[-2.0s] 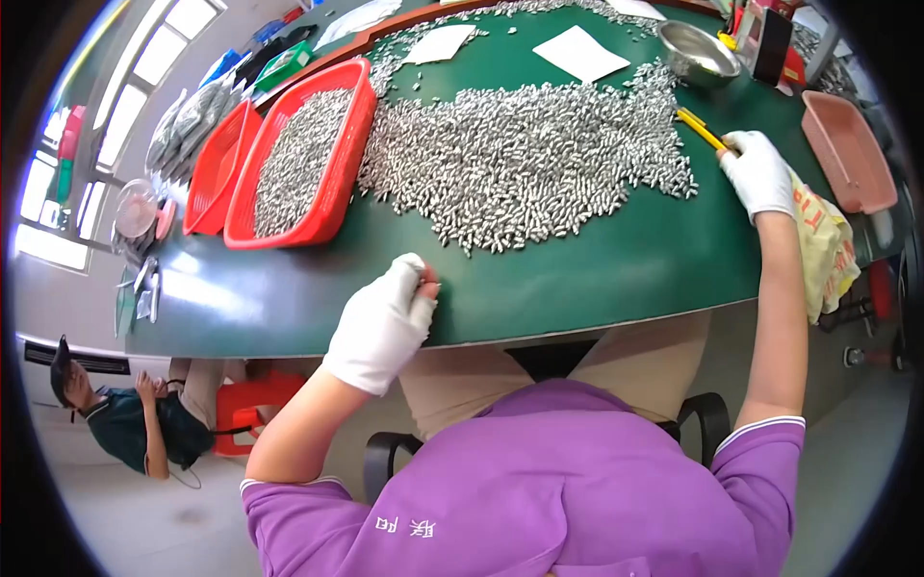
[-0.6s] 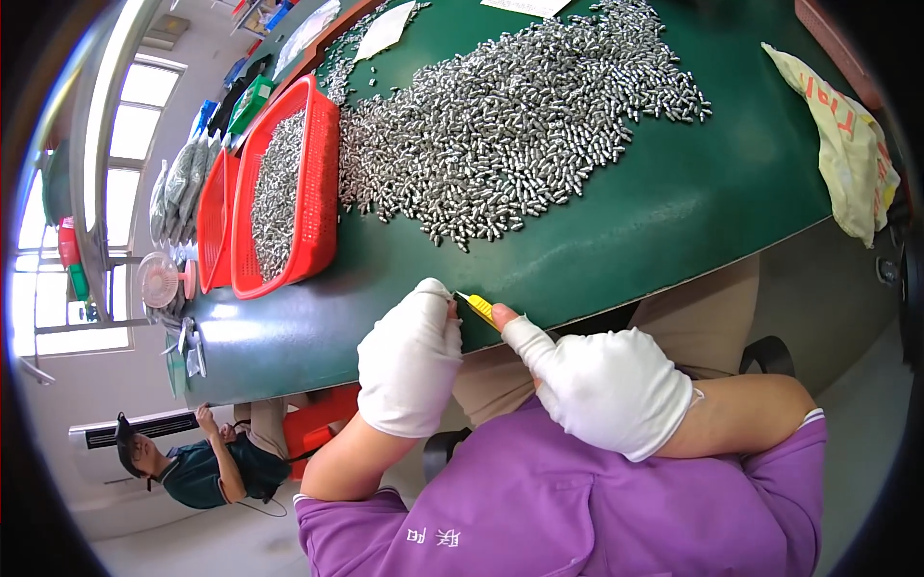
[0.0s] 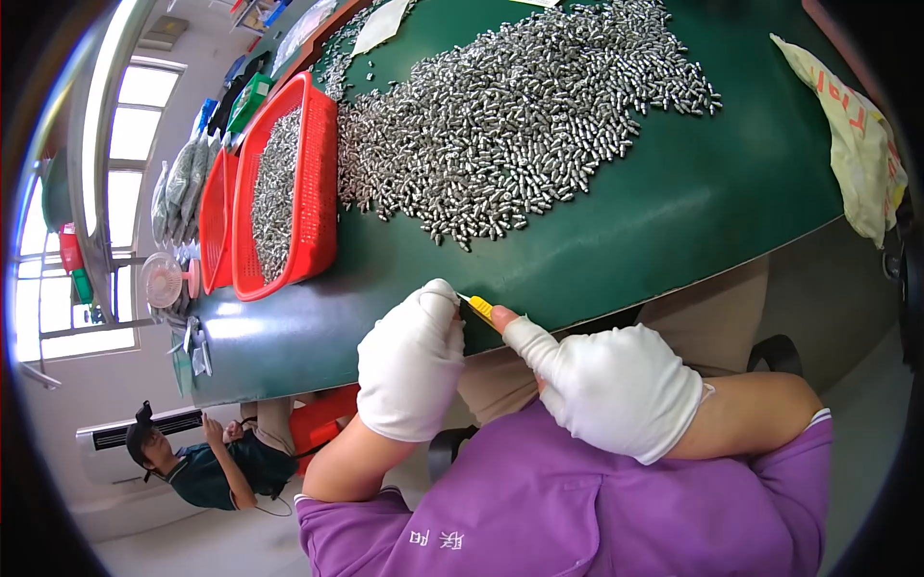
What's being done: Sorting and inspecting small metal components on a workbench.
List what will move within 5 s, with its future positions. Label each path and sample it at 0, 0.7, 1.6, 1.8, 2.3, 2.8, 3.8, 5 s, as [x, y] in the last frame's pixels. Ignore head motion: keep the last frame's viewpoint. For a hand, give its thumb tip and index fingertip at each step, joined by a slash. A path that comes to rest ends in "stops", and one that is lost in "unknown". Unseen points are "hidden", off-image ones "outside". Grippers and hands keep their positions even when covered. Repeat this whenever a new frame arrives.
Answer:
yellow utility knife: [481, 307] [483, 306] [484, 305] [572, 115] [635, 38] outside stops
left hand: [449, 314]/[443, 310] [451, 316]/[444, 310] [446, 311]/[442, 303] [436, 289]/[433, 281] [432, 103]/[447, 114] [444, 102]/[457, 107] [457, 109]/[487, 126] [457, 105]/[484, 130]
right hand: [551, 367]/[512, 308] [551, 365]/[512, 305] [552, 356]/[506, 291] [649, 223]/[602, 126] [648, 29]/[636, 4] [528, 93]/[528, 82] [487, 123]/[484, 108] [494, 123]/[485, 101]

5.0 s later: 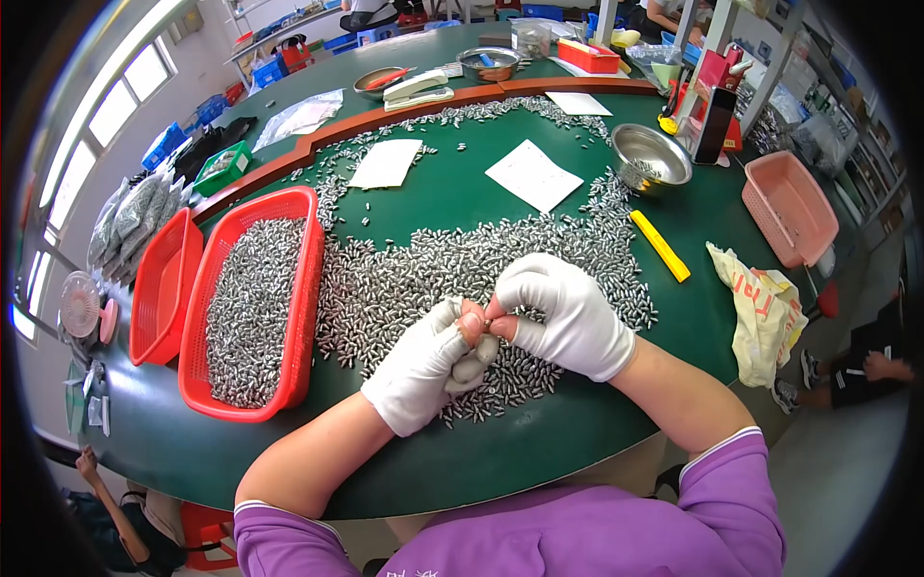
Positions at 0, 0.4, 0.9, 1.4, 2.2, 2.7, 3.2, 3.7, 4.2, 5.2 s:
left hand: [477, 309]/[483, 327] [477, 314]/[488, 331] [477, 314]/[484, 325] [469, 305]/[475, 319] [452, 303]/[463, 306] [458, 305]/[466, 309] [478, 318]/[480, 323] [482, 320]/[478, 324] [491, 321]/[484, 324] [474, 310]/[481, 325]
right hand: [497, 327]/[498, 310] [495, 322]/[494, 307] [498, 324]/[497, 308] [518, 291]/[515, 273] [507, 308]/[510, 297] [506, 303]/[508, 295] [494, 329]/[491, 313] [494, 327]/[492, 308] [493, 337]/[496, 314] [500, 314]/[502, 294]

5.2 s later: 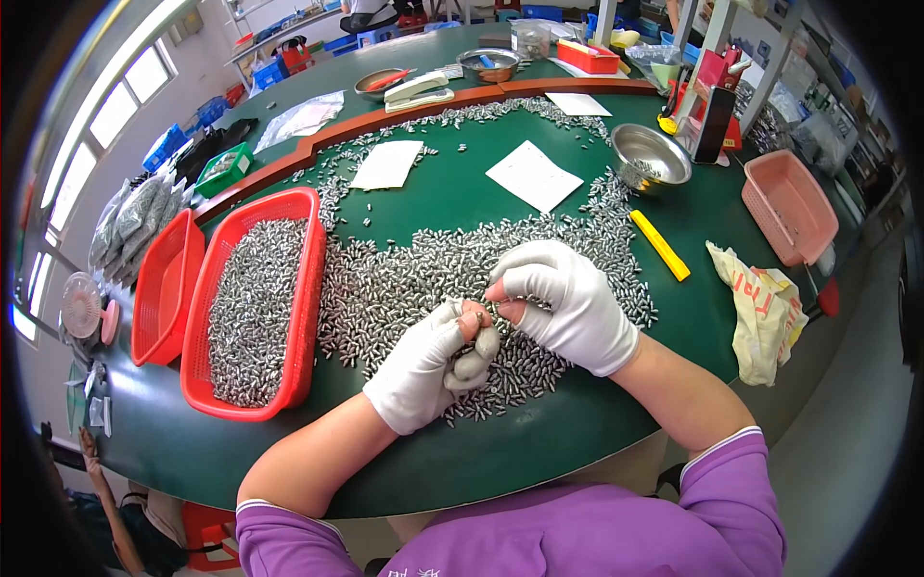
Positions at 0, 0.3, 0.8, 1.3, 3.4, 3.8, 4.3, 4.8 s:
yellow utility knife: [660, 245] [660, 245] [660, 245] [651, 240] [492, 477] [489, 473] [671, 250] [673, 270]
left hand: [475, 309]/[482, 325] [406, 259]/[413, 269] [250, 280]/[246, 280] [224, 301]/[217, 299] [441, 469]/[437, 468] [439, 466]/[436, 467] [407, 331]/[407, 307] [408, 322]/[405, 310]
right hand: [501, 313]/[503, 294] [514, 283]/[506, 263] [518, 262]/[514, 246] [660, 250]/[667, 230] [536, 514]/[504, 462] [538, 511]/[500, 461] [688, 282]/[673, 246] [510, 324]/[512, 313]

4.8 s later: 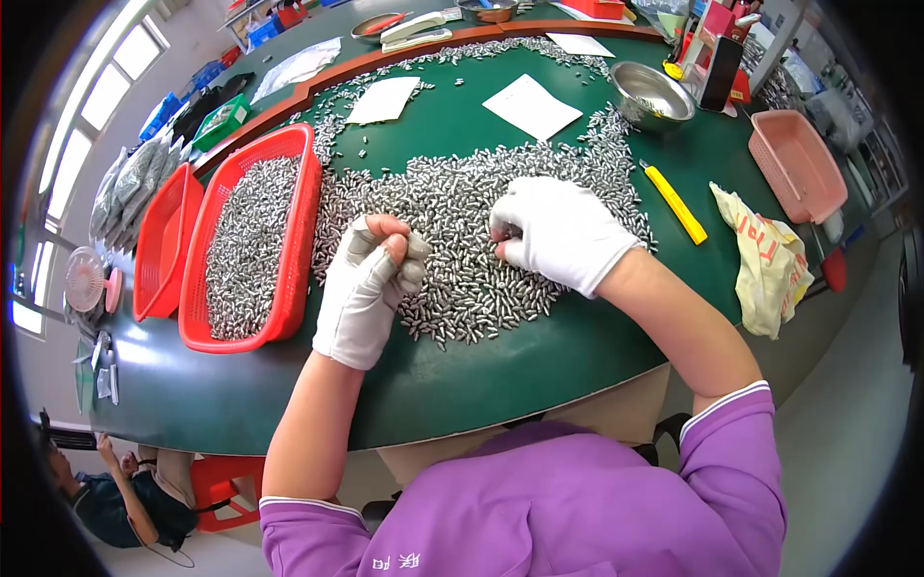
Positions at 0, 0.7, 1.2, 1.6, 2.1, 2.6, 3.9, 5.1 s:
left hand: [397, 240]/[396, 230] [434, 259]/[450, 247] [451, 276]/[463, 265] [464, 278]/[464, 272] [447, 267]/[459, 274] [451, 267]/[462, 275] [451, 272]/[459, 270] [451, 273]/[462, 277]
right hand: [505, 249]/[506, 238] [495, 234]/[491, 219] [479, 269]/[470, 250] [472, 288]/[467, 268] [470, 277]/[471, 257] [473, 262]/[466, 243] [479, 255]/[486, 237] [481, 257]/[475, 237]

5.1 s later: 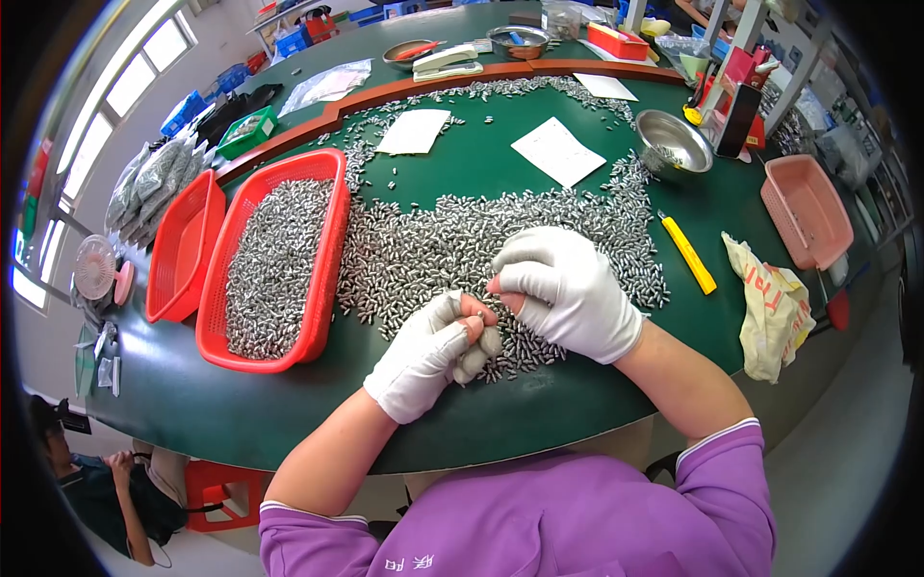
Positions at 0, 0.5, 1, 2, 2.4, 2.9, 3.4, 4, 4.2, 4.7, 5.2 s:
handful of small metal components: hidden hidden [489, 306] [478, 311] [476, 311] [471, 309] [485, 308] [484, 310] [484, 311] [486, 307] [476, 310]
left hand: [479, 316]/[486, 319] [455, 304]/[471, 299] [474, 313]/[482, 310] [472, 309]/[481, 315] [468, 304]/[481, 314] [464, 307]/[473, 312] [476, 314]/[477, 314] [475, 321]/[470, 322] [475, 314]/[476, 316] [478, 313]/[478, 317] [471, 309]/[478, 314]
right hand: [506, 301]/[503, 282] [509, 315]/[506, 297] [501, 310]/[501, 291] [500, 312]/[495, 290] [507, 315]/[504, 297] [504, 312]/[504, 293] [496, 308]/[503, 291] [489, 326]/[496, 308] [494, 321]/[493, 299] [498, 311]/[497, 293] [502, 302]/[500, 281]

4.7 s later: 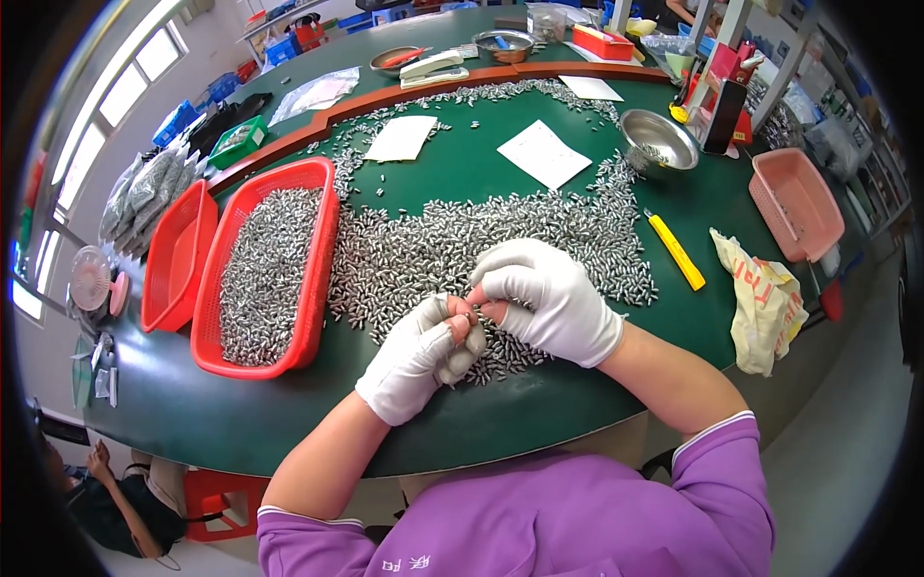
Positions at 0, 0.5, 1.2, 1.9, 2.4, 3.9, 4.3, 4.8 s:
yellow utility knife: [676, 251] [676, 251] [676, 251] [676, 251] [676, 251] [676, 251] [656, 232] [588, 433]
left hand: [466, 315]/[467, 319] [459, 311]/[466, 317] [461, 310]/[468, 310] [468, 317]/[470, 319] [461, 309]/[469, 318] [413, 282]/[416, 284] [448, 303]/[443, 297] [487, 407]/[479, 399]
right hand: [486, 313]/[483, 295] [490, 304]/[487, 283] [495, 286]/[496, 273] [480, 328]/[474, 308] [483, 317]/[480, 300] [609, 193]/[612, 168] [660, 247]/[668, 238] [587, 456]/[587, 397]

